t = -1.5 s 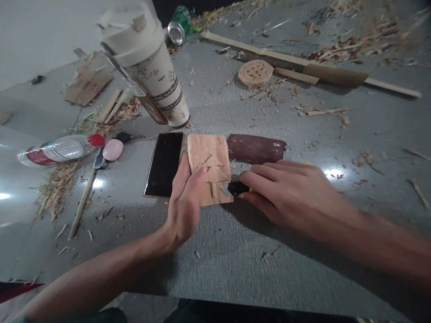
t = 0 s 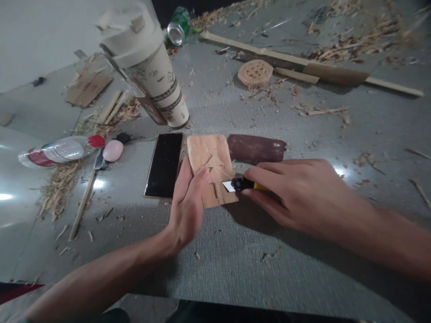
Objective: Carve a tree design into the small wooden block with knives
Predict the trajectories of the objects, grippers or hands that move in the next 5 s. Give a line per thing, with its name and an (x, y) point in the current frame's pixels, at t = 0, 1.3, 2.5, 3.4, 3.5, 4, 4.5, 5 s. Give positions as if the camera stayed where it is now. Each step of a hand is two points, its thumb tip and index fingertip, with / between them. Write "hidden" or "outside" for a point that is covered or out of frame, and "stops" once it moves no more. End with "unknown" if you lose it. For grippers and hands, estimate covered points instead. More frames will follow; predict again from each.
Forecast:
small wooden block with carved tree: (212, 170) (206, 168) (208, 169) (204, 168) (204, 168) (204, 170) stops
left hand: (207, 163)/(212, 153) (202, 161)/(201, 157) (207, 162)/(210, 155) (200, 163)/(204, 159) (200, 163)/(204, 159) (203, 163)/(204, 156) (204, 165)/(209, 161) (207, 167)/(215, 167)
right hand: (247, 188)/(257, 190) (242, 192)/(254, 200) (241, 189)/(252, 193) (236, 188)/(245, 191) (237, 188)/(246, 190) (240, 189)/(251, 195) (240, 189)/(249, 195) (238, 192)/(249, 196)

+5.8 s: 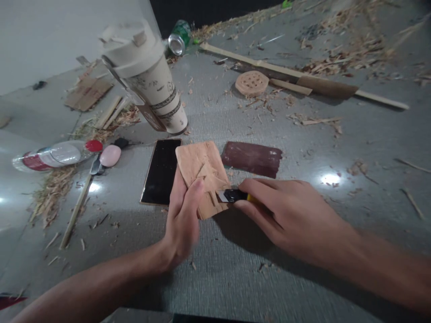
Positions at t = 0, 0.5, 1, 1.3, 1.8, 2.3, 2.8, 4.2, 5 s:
small wooden block with carved tree: (203, 178) (205, 178) (205, 178) (206, 178) (209, 178) (225, 194) (214, 181) (224, 190) (212, 178)
yellow and black utility knife: (242, 196) (242, 195) (242, 195) (242, 195) (244, 196) (265, 177) (251, 195) (245, 208) (250, 199)
left hand: (200, 173)/(204, 161) (198, 173)/(203, 158) (201, 171)/(206, 159) (200, 171)/(206, 161) (204, 171)/(212, 168) (222, 184)/(230, 177) (204, 173)/(212, 167) (224, 183)/(226, 190) (203, 170)/(213, 161)
right hand: (235, 198)/(244, 202) (240, 197)/(247, 199) (241, 197)/(251, 201) (241, 196)/(249, 200) (241, 198)/(252, 201) (254, 180)/(264, 181) (248, 199)/(260, 205) (245, 205)/(262, 229) (244, 205)/(252, 205)

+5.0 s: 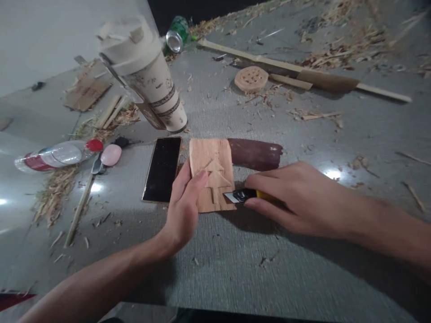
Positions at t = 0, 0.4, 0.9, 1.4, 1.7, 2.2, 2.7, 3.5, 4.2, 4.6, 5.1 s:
small wooden block with carved tree: (213, 175) (215, 175) (214, 176) (210, 175) (211, 174) (212, 174) (213, 174) (216, 176) (221, 179) stops
left hand: (204, 167)/(214, 158) (206, 169)/(214, 160) (210, 168)/(219, 158) (206, 169)/(211, 158) (201, 167)/(210, 159) (204, 166)/(212, 165) (203, 166)/(214, 159) (211, 170)/(217, 163) (218, 175)/(221, 178) (221, 177)/(223, 184) (217, 175)/(222, 175)
right hand: (245, 200)/(253, 201) (244, 200)/(254, 202) (244, 196)/(263, 201) (244, 193)/(254, 195) (243, 189)/(255, 194) (242, 192)/(256, 196) (248, 201)/(256, 196) (247, 193)/(261, 201) (246, 197)/(264, 209) (246, 201)/(263, 214) (244, 201)/(259, 213)

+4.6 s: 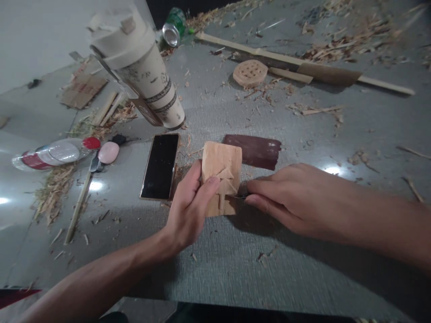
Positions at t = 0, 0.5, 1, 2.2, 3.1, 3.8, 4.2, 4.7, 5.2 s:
small wooden block with carved tree: (221, 179) (218, 177) (216, 174) (212, 172) stops
left hand: (218, 174)/(221, 180) (214, 172)/(219, 172) (210, 168)/(216, 158) (205, 167)/(212, 158) (206, 165)/(212, 161) (205, 165)/(211, 155) stops
right hand: (243, 198)/(261, 210) (242, 197)/(257, 209) (242, 197)/(255, 202) stops

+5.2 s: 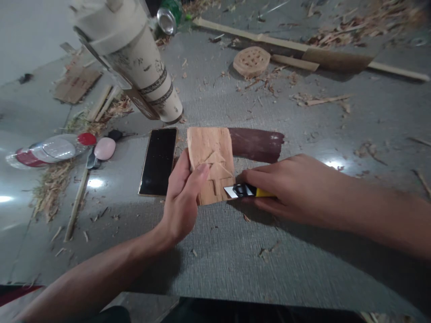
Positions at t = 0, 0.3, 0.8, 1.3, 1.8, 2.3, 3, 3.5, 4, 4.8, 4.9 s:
small wooden block with carved tree: (211, 165) (211, 165) (213, 166) (214, 166) (215, 166) (215, 166) (215, 166) (216, 167) (219, 168) stops
left hand: (207, 160)/(211, 149) (207, 160)/(210, 150) (208, 160)/(213, 151) (209, 161)/(216, 151) (209, 162)/(217, 152) (209, 163)/(216, 153) (209, 163)/(218, 154) (212, 162)/(217, 156) (216, 163)/(220, 157) (219, 165)/(224, 164) (220, 165)/(223, 164)
right hand: (247, 196)/(255, 195) (249, 196)/(254, 195) (252, 194)/(257, 195) (252, 194)/(255, 195) (254, 195)/(254, 195) (254, 195)/(255, 195) (252, 196)/(253, 194) (251, 196)/(253, 194) (253, 197)/(255, 195) (258, 196)/(252, 193) (259, 195)/(252, 192)

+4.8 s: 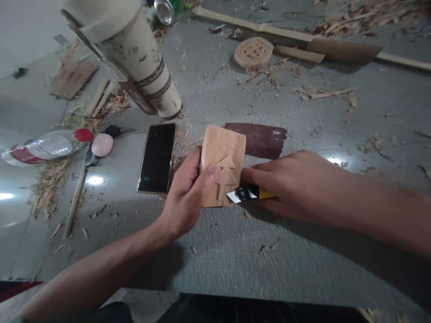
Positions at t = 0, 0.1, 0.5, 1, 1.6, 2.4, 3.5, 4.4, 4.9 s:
small wooden block with carved tree: (222, 166) (221, 166) (221, 166) (221, 166) (221, 166) (222, 165) (222, 166) (204, 156) (202, 158)
left hand: (219, 161)/(224, 160) (220, 162)/(223, 160) (219, 162)/(222, 159) (219, 164)/(223, 154) (218, 165)/(224, 154) (217, 165)/(225, 153) (218, 164)/(223, 154) (202, 151)/(206, 143) (195, 159)/(197, 138)
right hand: (258, 193)/(253, 190) (260, 192)/(253, 189) (259, 191)/(252, 188) (258, 192)/(252, 187) (257, 192)/(253, 188) (258, 192)/(254, 189) (255, 191)/(253, 188) (238, 200)/(253, 189) (239, 194)/(255, 191)

